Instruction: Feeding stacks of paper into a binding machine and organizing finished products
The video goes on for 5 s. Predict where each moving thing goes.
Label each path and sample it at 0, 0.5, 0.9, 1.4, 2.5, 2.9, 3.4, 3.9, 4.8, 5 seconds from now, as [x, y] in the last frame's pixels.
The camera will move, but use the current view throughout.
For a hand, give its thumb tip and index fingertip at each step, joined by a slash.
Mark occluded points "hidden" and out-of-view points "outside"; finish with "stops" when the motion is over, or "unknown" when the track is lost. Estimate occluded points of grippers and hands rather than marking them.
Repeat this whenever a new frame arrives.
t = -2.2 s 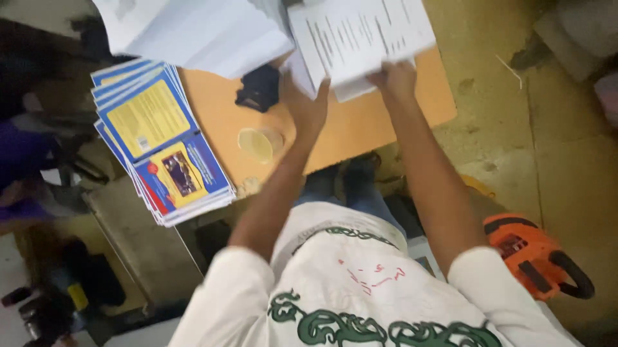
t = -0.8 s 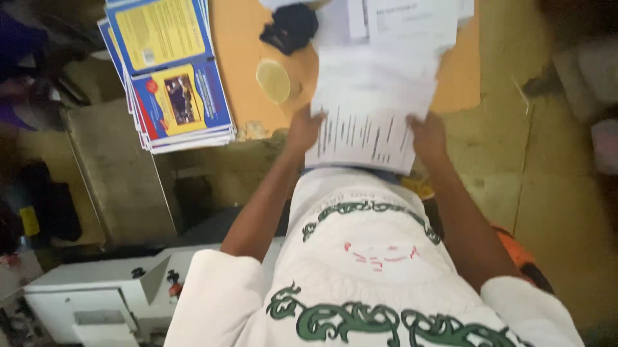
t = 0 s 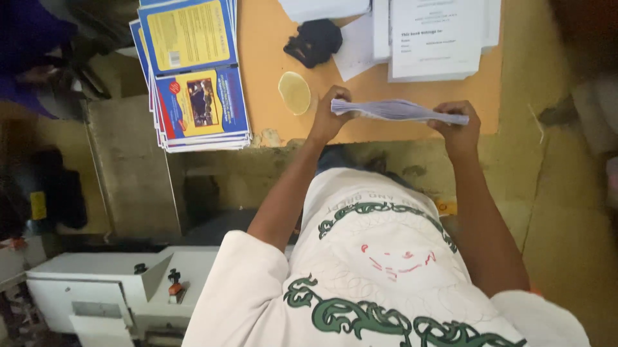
stack of white printed pages: [398, 110] [397, 106] [385, 106] [381, 116] outside outside outside outside hidden hidden
left hand: [362, 113]/[351, 99] [354, 111]/[350, 102] [347, 107]/[351, 98] [350, 105]/[354, 107] outside outside [358, 263]/[360, 259] [368, 238]/[371, 235] [349, 243]/[351, 242] [318, 254]/[319, 250]
right hand: [425, 118]/[442, 111] [419, 116]/[439, 110] [437, 114]/[440, 106] [436, 137]/[436, 138] outside outside outside outside [214, 211]/[214, 211] [178, 128]/[184, 123]

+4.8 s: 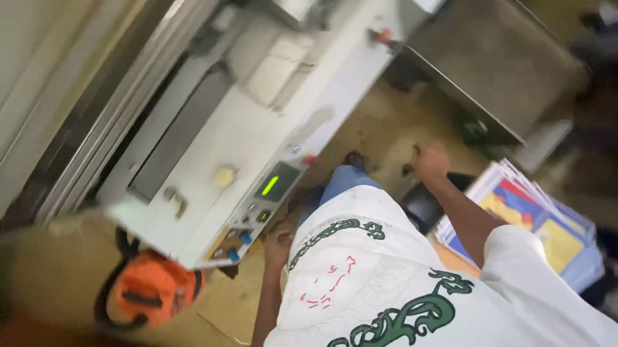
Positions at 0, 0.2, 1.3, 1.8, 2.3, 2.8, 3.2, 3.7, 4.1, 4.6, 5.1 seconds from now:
blue and yellow book cover: [526, 227] [526, 227] [535, 244] [530, 245] [521, 236] [520, 231] [528, 224] [527, 226] [478, 117] [475, 82] outside
left hand: [292, 235]/[289, 231] [308, 215]/[307, 211] [367, 190]/[364, 184] [348, 193]/[347, 187] [425, 193]/[431, 182] [473, 207]/[479, 206] [480, 206]/[486, 207] [488, 205]/[497, 211] [441, 164]/[444, 150] [426, 62]/[430, 57] [418, 56]/[397, 66]
right hand: [416, 151]/[415, 147] [503, 189]/[499, 195] [498, 185]/[526, 185] [501, 189]/[509, 189] [488, 206]/[488, 206] [489, 202]/[507, 208] [505, 202]/[525, 209] [567, 184]/[539, 202] [473, 174]/[475, 175] [578, 81]/[587, 81] outside

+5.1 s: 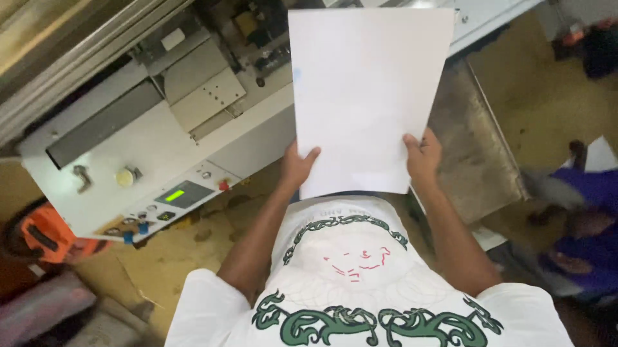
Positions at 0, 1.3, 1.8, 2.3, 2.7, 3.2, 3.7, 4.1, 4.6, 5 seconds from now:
blue and yellow book cover: [365, 101] [459, 11] outside outside outside outside outside hidden hidden hidden
left hand: [321, 146]/[309, 144] [419, 85]/[422, 53] outside [418, 93]/[414, 78] [413, 103]/[411, 91] [410, 114]/[406, 95] [379, 147]/[373, 135] [263, 219]/[262, 215] outside outside
right hand: [405, 132]/[411, 129] [491, 58]/[490, 55] outside outside outside outside [408, 30]/[394, 24] [305, 158]/[305, 162] outside outside

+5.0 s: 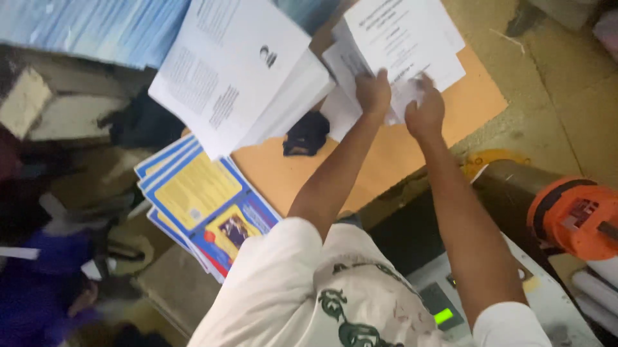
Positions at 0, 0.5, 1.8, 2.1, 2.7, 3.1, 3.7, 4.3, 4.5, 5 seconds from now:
stack of white printed pages: [398, 43] [415, 149] [423, 169] [527, 341] outside outside outside outside outside hidden
left hand: [386, 70]/[371, 75] [370, 143]/[362, 126] [332, 136]/[355, 129] [474, 231]/[467, 223] outside outside [475, 291]/[477, 291] [476, 296]/[477, 299] [477, 302]/[477, 304] [459, 318]/[456, 322]
right hand: [415, 101]/[421, 73] [425, 176]/[431, 169] [442, 182]/[441, 179] [470, 327]/[477, 323] outside outside outside outside outside [344, 319]/[339, 312]

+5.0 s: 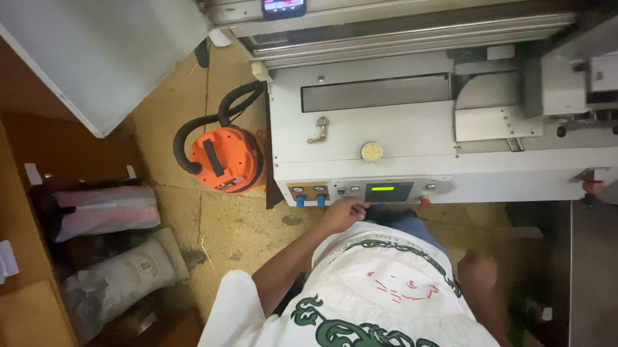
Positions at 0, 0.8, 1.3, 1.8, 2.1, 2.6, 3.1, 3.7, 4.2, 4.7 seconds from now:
left hand: [362, 216]/[368, 208] [471, 277]/[482, 275] [492, 289]/[500, 288] [491, 296]/[499, 299] [501, 307]/[505, 308] [503, 302]/[478, 309] outside outside outside outside
right hand: [469, 258]/[468, 262] outside outside outside outside outside outside outside outside outside

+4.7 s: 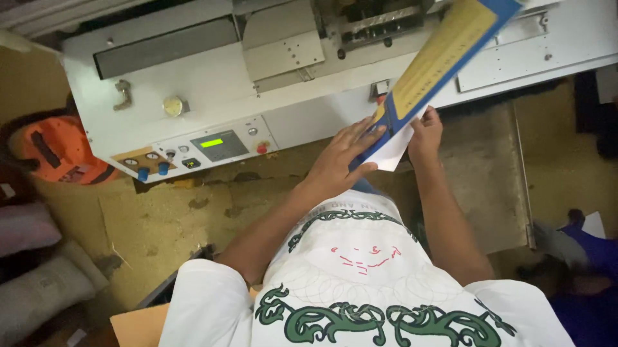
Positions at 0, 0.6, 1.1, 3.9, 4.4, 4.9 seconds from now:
blue and yellow book cover: [430, 77] [402, 87] [361, 76] hidden outside outside
left hand: [378, 166]/[383, 129] [359, 156]/[360, 131] [303, 144]/[300, 117] [472, 107]/[473, 94] stops
right hand: [405, 114]/[415, 108] [391, 118]/[399, 114] [392, 119]/[402, 112] unknown

